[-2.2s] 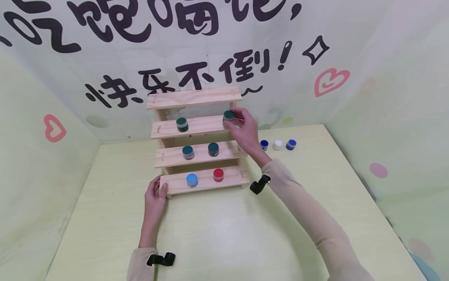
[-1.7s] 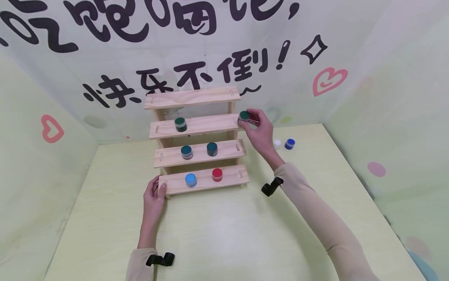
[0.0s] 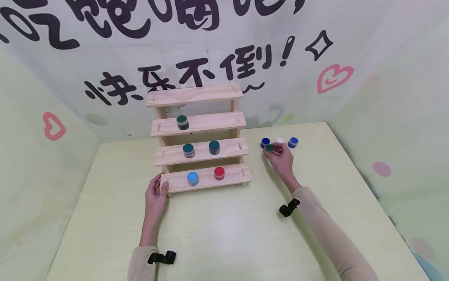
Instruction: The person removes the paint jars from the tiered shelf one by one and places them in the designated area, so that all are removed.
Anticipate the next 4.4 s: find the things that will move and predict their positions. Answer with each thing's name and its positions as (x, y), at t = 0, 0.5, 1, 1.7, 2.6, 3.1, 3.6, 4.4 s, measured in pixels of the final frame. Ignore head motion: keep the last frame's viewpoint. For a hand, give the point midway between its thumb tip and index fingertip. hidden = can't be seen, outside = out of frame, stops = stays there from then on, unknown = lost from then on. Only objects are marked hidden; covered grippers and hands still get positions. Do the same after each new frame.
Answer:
green paint jar: (182, 122) (182, 122) (182, 122) (182, 122) (182, 122) (182, 122) (183, 122) (213, 113)
right hand: (270, 149) (269, 153) (271, 144) (256, 113) (209, 107) (186, 113) (181, 119) (211, 109)

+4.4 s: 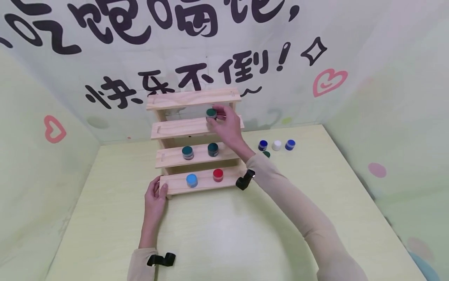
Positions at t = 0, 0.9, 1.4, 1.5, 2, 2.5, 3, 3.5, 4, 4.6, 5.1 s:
green paint jar: (211, 116) (247, 115) (271, 125) (274, 129) (281, 145) (279, 153) stops
teal paint jar: (213, 149) (213, 149) (213, 149) (213, 149) (213, 149) (213, 149) (213, 149) (213, 149) (213, 149) (213, 149) (223, 145)
right hand: (210, 112) (247, 112) (272, 122) (275, 126) (283, 143) (281, 151) (281, 149) (267, 139) (240, 138) (215, 146) (223, 143)

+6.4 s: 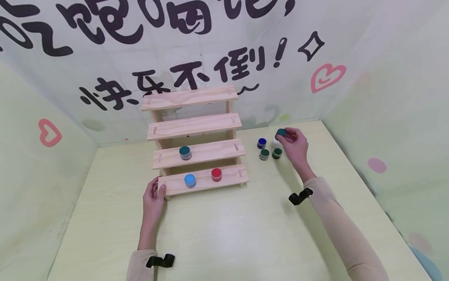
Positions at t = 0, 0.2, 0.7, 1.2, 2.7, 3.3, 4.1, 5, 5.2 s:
teal paint jar: (281, 134) (287, 136) (293, 144) (291, 151) stops
teal paint jar: (185, 152) (185, 152) (185, 152) (185, 152) (185, 152) (185, 152) (200, 148) (244, 144) (254, 145)
right hand: (284, 132) (289, 133) (296, 142) (295, 147) (219, 139) (188, 150) (199, 147) (245, 142) (256, 144)

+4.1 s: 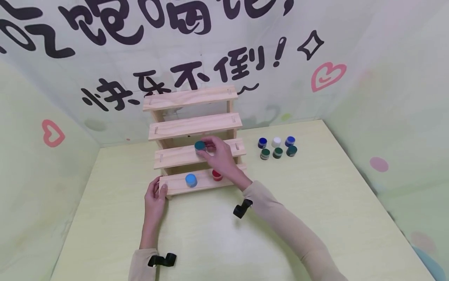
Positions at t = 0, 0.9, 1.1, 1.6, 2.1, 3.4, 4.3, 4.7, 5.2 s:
teal paint jar: (201, 148) (244, 143) (254, 144) (267, 155) (268, 166) stops
red paint jar: (217, 175) (217, 175) (217, 175) (217, 175) (217, 175) (217, 175) (225, 172) (237, 166) (265, 157)
right hand: (199, 147) (245, 142) (256, 143) (270, 155) (271, 165) (227, 170) (225, 172) (237, 165) (265, 155)

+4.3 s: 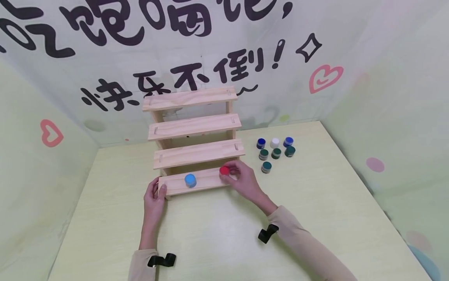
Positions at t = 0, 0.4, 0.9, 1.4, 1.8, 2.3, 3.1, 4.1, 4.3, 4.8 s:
red paint jar: (224, 172) (237, 166) (264, 158) (278, 156) (281, 162) stops
right hand: (224, 172) (236, 165) (264, 156) (280, 154) (283, 160) (284, 161) (251, 156) (197, 175) (191, 178) (191, 180)

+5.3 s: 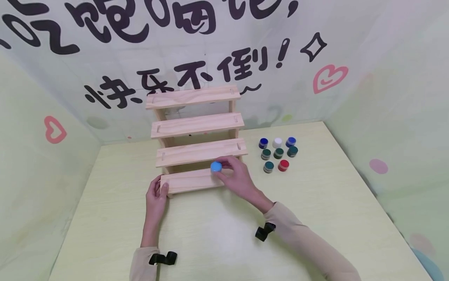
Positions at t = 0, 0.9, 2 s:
light blue paint jar: (216, 169) (268, 149) (300, 159)
right hand: (215, 168) (270, 147) (302, 157)

